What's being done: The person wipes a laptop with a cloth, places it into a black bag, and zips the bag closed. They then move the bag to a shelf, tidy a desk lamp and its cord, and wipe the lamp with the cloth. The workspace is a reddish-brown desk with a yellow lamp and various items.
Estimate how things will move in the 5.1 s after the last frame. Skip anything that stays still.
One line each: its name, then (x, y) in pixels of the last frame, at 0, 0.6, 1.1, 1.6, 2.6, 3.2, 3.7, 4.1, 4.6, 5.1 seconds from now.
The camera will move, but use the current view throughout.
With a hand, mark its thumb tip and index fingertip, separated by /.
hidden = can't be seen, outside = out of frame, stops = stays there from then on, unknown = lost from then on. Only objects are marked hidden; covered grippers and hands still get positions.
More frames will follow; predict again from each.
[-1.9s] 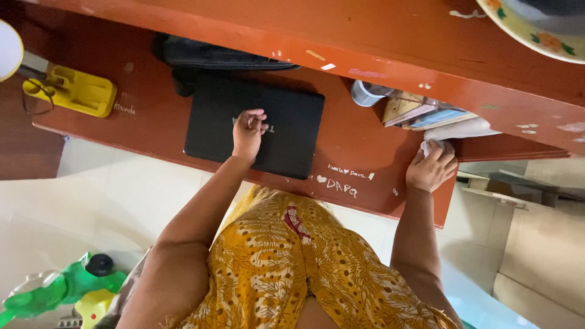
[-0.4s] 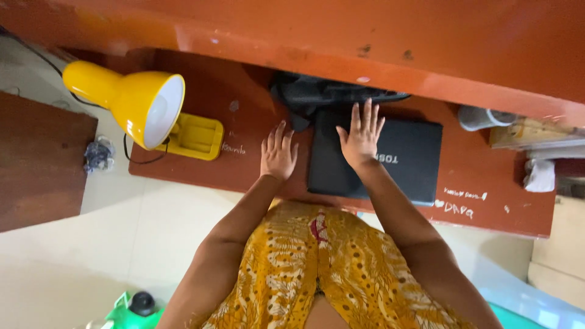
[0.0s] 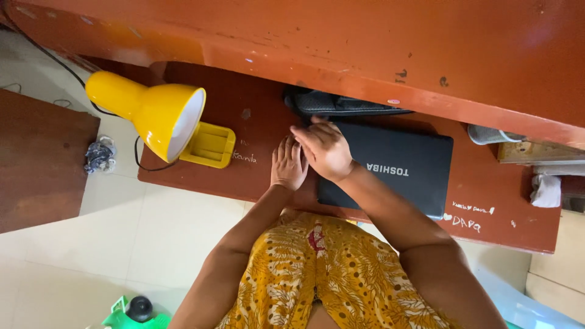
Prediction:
gray cloth with yellow lining: hidden hidden hidden (369, 157) (303, 156) (389, 157) (304, 147) (390, 120) (394, 167) (374, 147)
left hand: (307, 156)/(297, 136) (301, 150)/(294, 134) (300, 148)/(294, 133) (280, 143)/(278, 135) (282, 154)/(274, 134) (290, 157)/(289, 138) (295, 165)/(281, 138) (309, 169)/(304, 142) (293, 159)/(291, 136) (290, 159)/(280, 133)

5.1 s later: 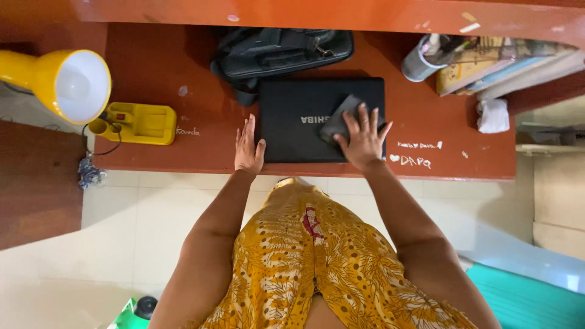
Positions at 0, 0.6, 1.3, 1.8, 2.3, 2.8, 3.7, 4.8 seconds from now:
gray cloth with yellow lining: (347, 119) (264, 145) (358, 130) (374, 126) (364, 71) (272, 60) hidden (362, 69)
black laptop bag: (283, 53) (283, 53) (272, 65) (250, 62) (242, 66) (265, 75) (252, 66) (265, 74)
left hand: (264, 140)/(252, 115) (245, 133)/(236, 119) (243, 55)/(245, 57) (216, 72)/(222, 65) (228, 107)/(200, 89) (248, 128)/(238, 112) (252, 127)/(246, 117) (251, 130)/(239, 118)
right hand: (333, 136)/(345, 112) (266, 164)/(263, 137) (348, 141)/(364, 125) (371, 132)/(389, 123) (367, 79)/(384, 69) (273, 63)/(283, 36) (304, 24)/(310, 6) (373, 74)/(372, 68)

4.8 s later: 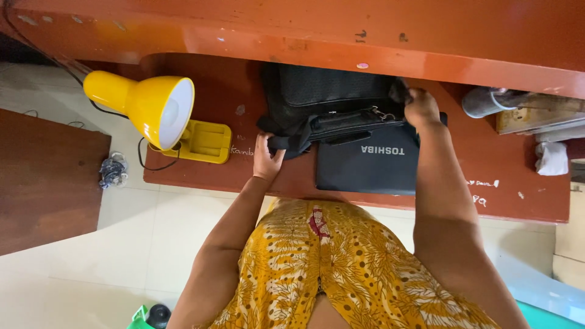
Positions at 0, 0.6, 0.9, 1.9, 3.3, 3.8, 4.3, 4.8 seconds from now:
gray cloth with yellow lining: (399, 92) (318, 118) (305, 136) (456, 143) stops
black laptop bag: (334, 103) (333, 100) (329, 102) (329, 109) (296, 82) (294, 78) (311, 81) (333, 101)
left hand: (284, 146)/(274, 134) (281, 107)/(269, 103) (251, 102)/(260, 105) (309, 143)/(307, 123) (299, 182)/(303, 177) (276, 144)/(278, 145) (272, 118)/(265, 107) (270, 59)/(267, 55)
right hand: (408, 98)/(407, 91) (334, 147)/(331, 133) (317, 140)/(304, 125) (401, 148)/(400, 140) (347, 141)/(339, 141) (373, 169)/(371, 165) (375, 183)/(370, 177) (322, 190)/(320, 160)

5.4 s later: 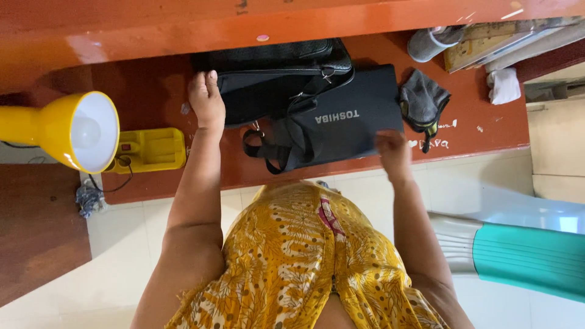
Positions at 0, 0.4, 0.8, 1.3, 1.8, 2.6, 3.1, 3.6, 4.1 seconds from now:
black Toshiba laptop: (338, 119) (338, 119) (338, 119) (338, 119) (338, 119) (339, 119) (344, 125) (349, 143) (369, 147)
black laptop bag: (276, 78) (286, 84) (268, 91) (272, 91) (240, 90) (275, 79) stops
left hand: (213, 73)/(212, 76) (196, 41)/(201, 42) (171, 37)/(166, 29) (166, 23)/(165, 12) (182, 25)/(182, 24) (263, 133)/(252, 131) (293, 131)/(281, 135) (299, 157)/(283, 158) (322, 149)/(317, 151)
right hand: (382, 139)/(377, 135) (287, 133)/(319, 89) (379, 64)/(392, 55) (366, 64)/(373, 53) (295, 75)/(294, 67) (396, 127)/(399, 131) (392, 122)/(398, 118) (394, 147)/(401, 133) (418, 153)/(418, 149)

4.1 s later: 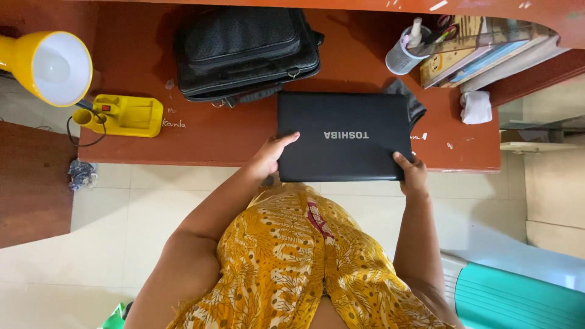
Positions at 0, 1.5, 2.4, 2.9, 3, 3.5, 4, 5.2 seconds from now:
black Toshiba laptop: (345, 136) (385, 145) (325, 112) (333, 102) (334, 103) (339, 117) (314, 147) hidden
black laptop bag: (247, 53) (277, 63) (298, 40) (306, 58) (306, 67) (308, 74) (309, 91) (317, 98)
left hand: (300, 134)/(298, 138) (256, 58)/(253, 51) (279, 50)/(275, 45) (302, 81)/(297, 78) (308, 96)/(304, 88) (333, 100)/(336, 87) (335, 126)/(341, 115) (263, 70)/(259, 69)
right hand: (397, 153)/(398, 151) (378, 174)/(374, 169) (344, 147)/(340, 136) (333, 135)/(334, 129) (333, 136)/(332, 130) (338, 130)/(343, 123) (326, 126)/(332, 118) (346, 119)/(333, 110)

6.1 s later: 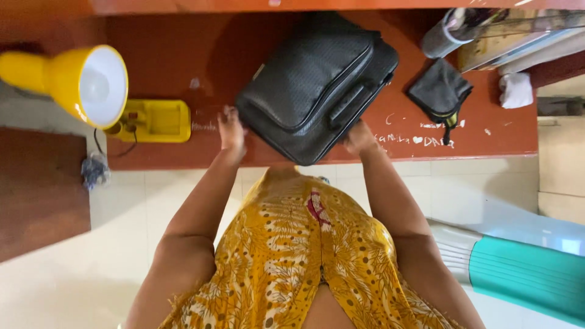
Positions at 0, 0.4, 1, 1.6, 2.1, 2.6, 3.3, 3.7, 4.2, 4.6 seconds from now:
black laptop bag: (317, 88) (305, 91) (298, 94) (298, 93) (297, 81) (296, 79) (280, 81) (265, 78) (254, 80) (254, 77)
left hand: (235, 109)/(227, 108) (240, 108)/(229, 103) (270, 163)/(238, 126) (255, 154)/(244, 121) (255, 134)/(234, 106) (254, 133)/(228, 113) (235, 129)/(239, 132) (208, 128)/(225, 129) (217, 128)/(220, 124) (224, 128)/(218, 124)
right hand: (350, 115)/(339, 111) (312, 126)/(302, 132) (363, 120)/(387, 80) (362, 127)/(366, 96) (369, 120)/(367, 95) (374, 98)/(369, 68) (347, 117)/(353, 95) (328, 126)/(337, 108) (322, 133)/(326, 124) (334, 78)/(335, 70)

